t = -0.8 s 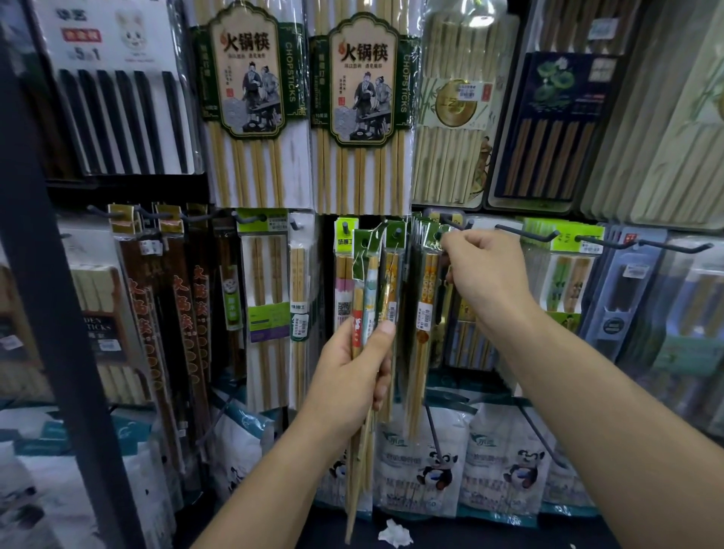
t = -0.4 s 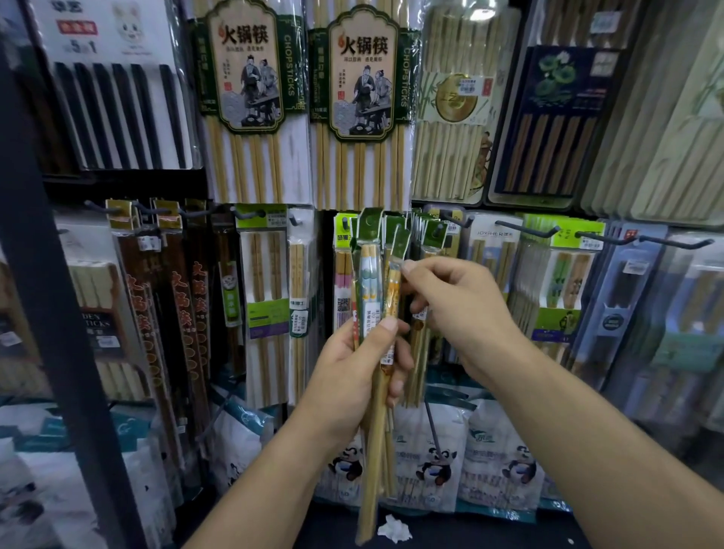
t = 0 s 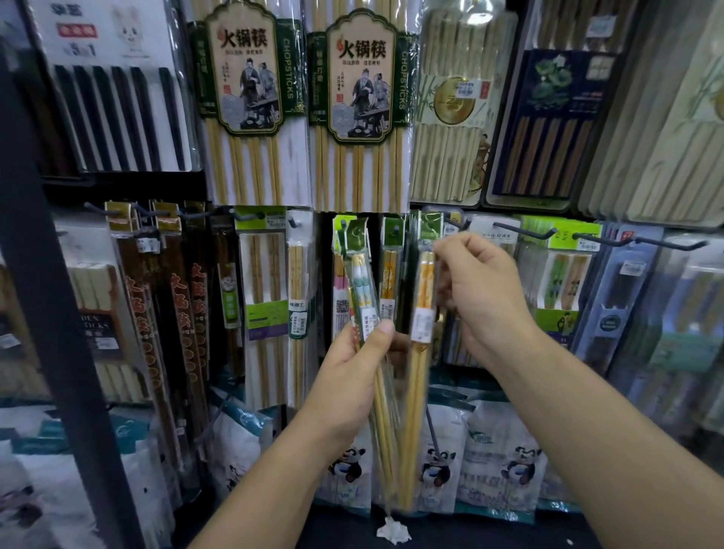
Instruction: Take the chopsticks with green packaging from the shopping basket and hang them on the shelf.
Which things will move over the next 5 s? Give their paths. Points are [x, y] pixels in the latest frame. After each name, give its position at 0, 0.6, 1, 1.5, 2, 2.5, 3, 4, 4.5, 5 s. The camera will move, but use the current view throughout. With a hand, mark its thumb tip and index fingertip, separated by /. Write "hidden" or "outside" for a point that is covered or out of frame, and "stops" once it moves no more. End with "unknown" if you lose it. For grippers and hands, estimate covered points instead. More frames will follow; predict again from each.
green-topped chopstick pack, orange print: [419, 353] [439, 346] [433, 339] [425, 329] hidden hidden hidden hidden hidden hidden
green-topped chopstick pack, blue print: [376, 362] [373, 358] [391, 360] [438, 342] [431, 325] [416, 329] [416, 329] [416, 329] [416, 329] hidden
green-topped chopstick pack, red print: [357, 366] [359, 366] [362, 366] [356, 369] [364, 363] [373, 354] [370, 330] hidden hidden hidden
green-topped chopstick pack, blue print: hidden hidden hidden hidden hidden [353, 348] [325, 343] [382, 348] [382, 342] [392, 302]
green-topped chopstick pack, blue print: hidden hidden [374, 362] [367, 363] [373, 360] [344, 348] [335, 342] [329, 349] [336, 351] [405, 352]
left hand: [394, 319]/[400, 332] [400, 326]/[393, 348] [419, 336]/[397, 342] [391, 321]/[386, 348] [373, 321]/[390, 339] [367, 312]/[380, 326] [331, 322]/[340, 338] [334, 309]/[342, 335] [348, 310]/[357, 335] [418, 314]/[431, 329]
right hand: [431, 245]/[430, 257] [442, 247]/[446, 270] [417, 249]/[409, 269] [449, 232]/[462, 265] [436, 243]/[433, 265] [403, 241]/[393, 266] [412, 225]/[414, 267] [413, 232]/[423, 269] [410, 232]/[410, 273] [437, 242]/[428, 270]

